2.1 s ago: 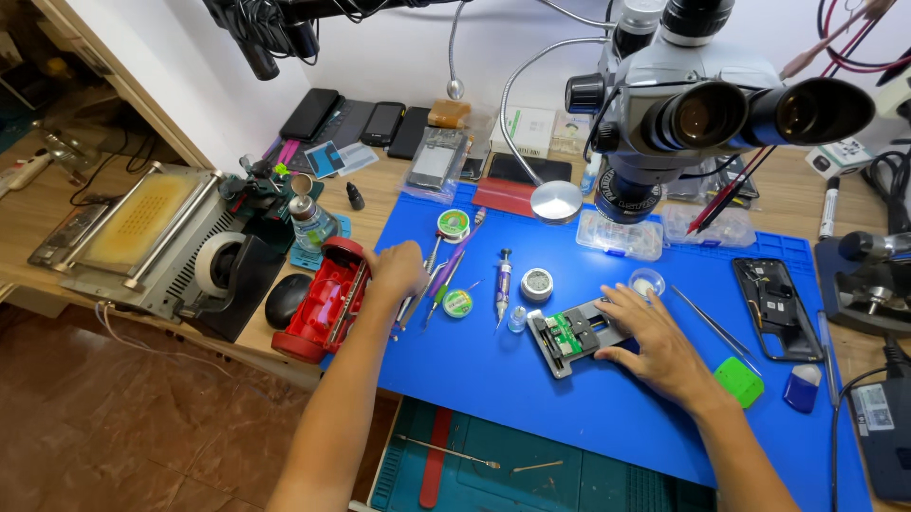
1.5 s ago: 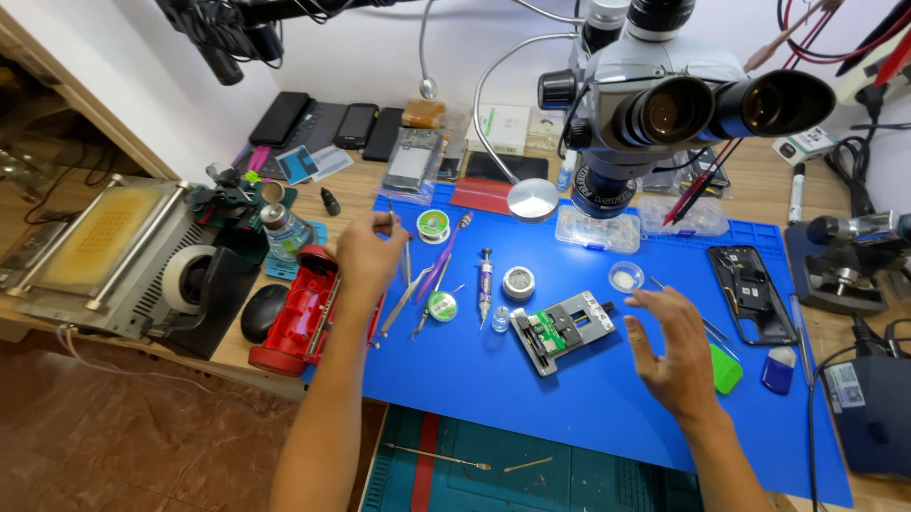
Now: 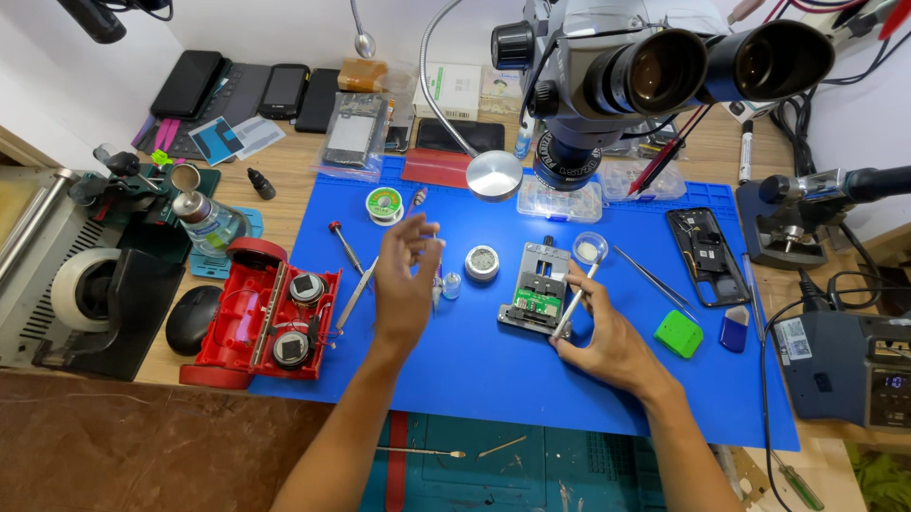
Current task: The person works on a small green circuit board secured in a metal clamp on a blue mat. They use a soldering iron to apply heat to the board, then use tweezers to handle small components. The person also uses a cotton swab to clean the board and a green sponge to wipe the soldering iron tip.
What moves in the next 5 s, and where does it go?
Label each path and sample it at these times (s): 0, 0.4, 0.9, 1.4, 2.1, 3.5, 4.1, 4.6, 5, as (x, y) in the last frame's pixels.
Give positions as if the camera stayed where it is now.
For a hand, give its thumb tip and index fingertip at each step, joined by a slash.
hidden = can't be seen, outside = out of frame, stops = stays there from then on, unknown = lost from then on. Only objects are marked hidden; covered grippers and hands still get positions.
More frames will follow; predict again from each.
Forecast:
silver precision knife: (574, 302) (568, 291) (642, 294) (604, 310) (603, 304) (598, 304) (592, 304) stops
left hand: (437, 242)/(427, 219) (444, 227)/(431, 217) (520, 330)/(507, 299) (515, 327)/(505, 299) stops
right hand: (550, 349)/(564, 276) (556, 338)/(554, 268) (629, 289)/(600, 285) (561, 308)/(558, 300) (560, 307)/(564, 298) (555, 299)/(551, 296) (547, 302)/(547, 300) stops

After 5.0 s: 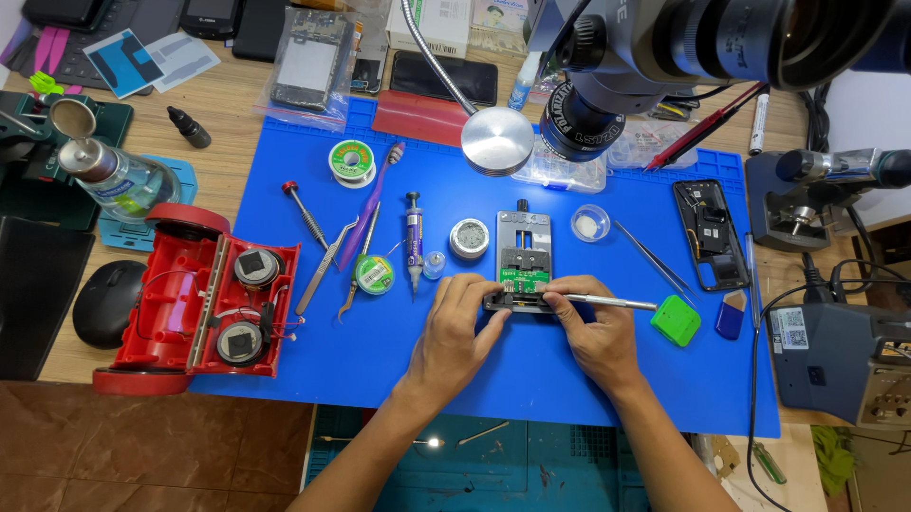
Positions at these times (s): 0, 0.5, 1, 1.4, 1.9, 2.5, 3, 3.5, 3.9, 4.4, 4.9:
silver precision knife: (598, 300) (596, 300) (596, 301) (624, 294) (611, 312) (611, 295) (604, 294) (601, 294) (600, 296) (608, 286) (601, 288)
left hand: (505, 311)/(501, 289) (505, 311)/(501, 289) (505, 311)/(501, 289) (514, 310)/(510, 282) (518, 293)/(515, 285) stops
right hand: (548, 292)/(548, 291) (546, 293)/(547, 293) (547, 292)/(547, 292) (573, 279)/(572, 288) (582, 274)/(568, 266) (562, 290)/(559, 283) (555, 288)/(551, 281) stops

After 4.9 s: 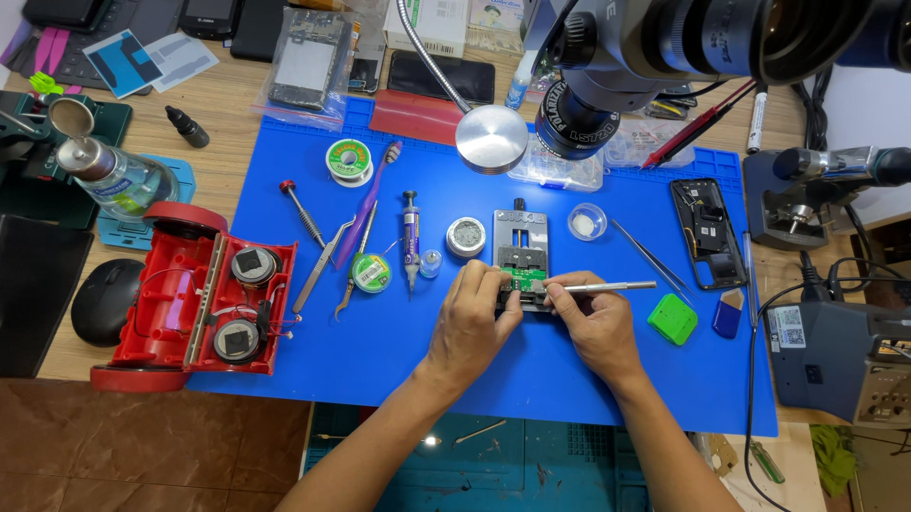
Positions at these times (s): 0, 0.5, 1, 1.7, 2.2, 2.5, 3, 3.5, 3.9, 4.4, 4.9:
silver precision knife: (598, 287) (601, 284) (600, 284) (597, 284) (615, 297) (601, 310) (599, 308) (604, 306) (610, 305) (597, 372) (496, 370)
left hand: (512, 292)/(510, 282) (512, 292)/(510, 283) (511, 291)/(509, 282) (512, 292)/(510, 283) (518, 297)/(514, 268) (536, 313)/(531, 309) (535, 310)/(526, 309) (540, 311)/(525, 311) (542, 313)/(528, 313) (540, 326)/(550, 315) (479, 305)/(490, 307)
right hand: (553, 283)/(547, 284) (552, 283)/(548, 284) (551, 282)/(547, 283) (550, 281)/(546, 283) (571, 285)/(560, 281) (559, 305)/(553, 301) (563, 301)/(554, 300) (574, 299)/(563, 299) (581, 299)/(572, 301) (561, 345)/(571, 338) (527, 370)/(528, 334)

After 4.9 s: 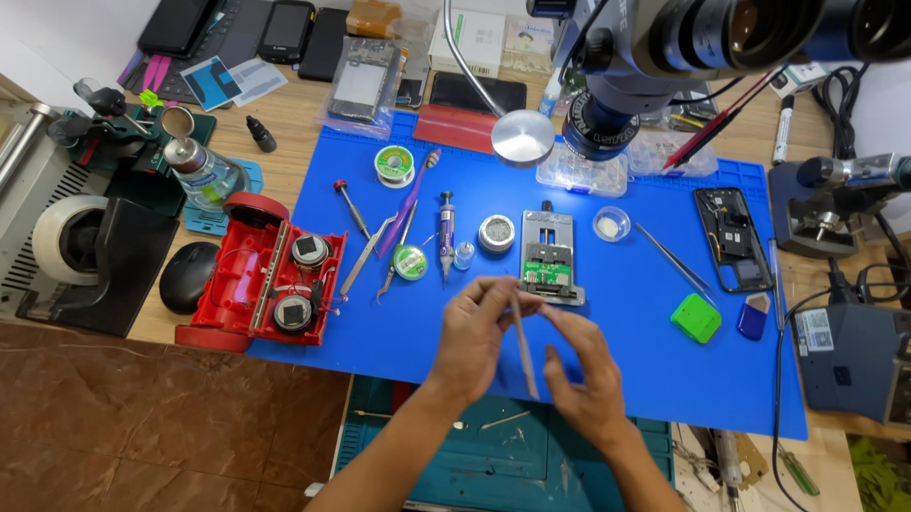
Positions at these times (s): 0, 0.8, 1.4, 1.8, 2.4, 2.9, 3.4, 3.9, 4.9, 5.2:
silver precision knife: (522, 344) (504, 370) (523, 395) (521, 391) (520, 394) (519, 376) (524, 366) (520, 370) (579, 344) (643, 353)
small bright green square block: (696, 319) (694, 332) (600, 325) (592, 332) (608, 304) (608, 323) (588, 327) (577, 325) (650, 295) (650, 295)
left hand: (509, 284)/(519, 287) (534, 329)/(546, 317) (564, 351)/(567, 348) (560, 348)/(563, 344) (555, 347)/(564, 345) (550, 340)/(559, 327) (548, 339)/(557, 330) (545, 341)/(555, 331) (534, 313)/(541, 317) (568, 345)/(568, 349)
right hand: (552, 350)/(553, 314) (683, 333)/(701, 310) (598, 332)/(618, 309) (588, 336)/(610, 310) (607, 306)/(622, 290) (605, 333)/(616, 307) (580, 333)/(594, 308) (578, 333)/(588, 307) (595, 365)/(592, 349) (605, 339)/(595, 348)

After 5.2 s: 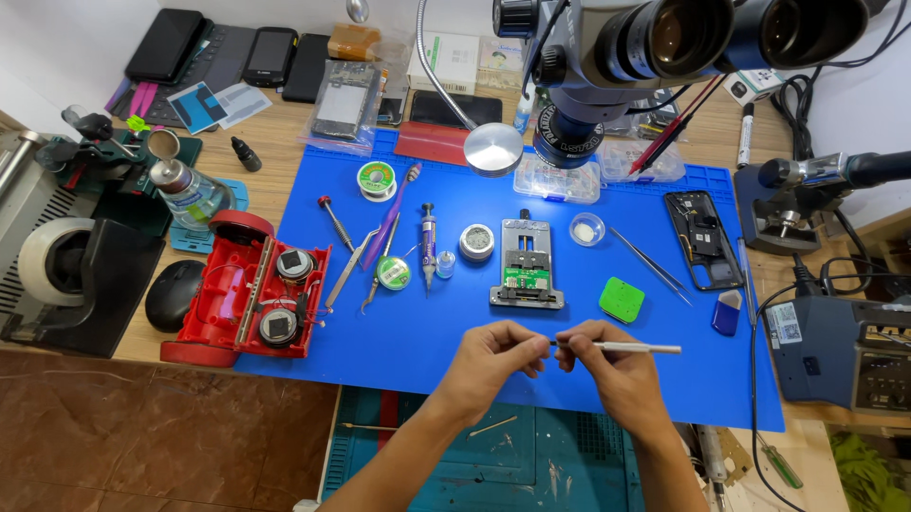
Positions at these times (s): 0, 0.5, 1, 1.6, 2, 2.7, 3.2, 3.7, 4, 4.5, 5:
silver precision knife: (615, 347) (598, 292) (595, 294) stops
left hand: (543, 342)/(544, 347) (518, 295)/(513, 272) (518, 292)/(513, 273) stops
right hand: (579, 335)/(570, 345) (554, 283)/(550, 275) (548, 286)/(545, 282) stops

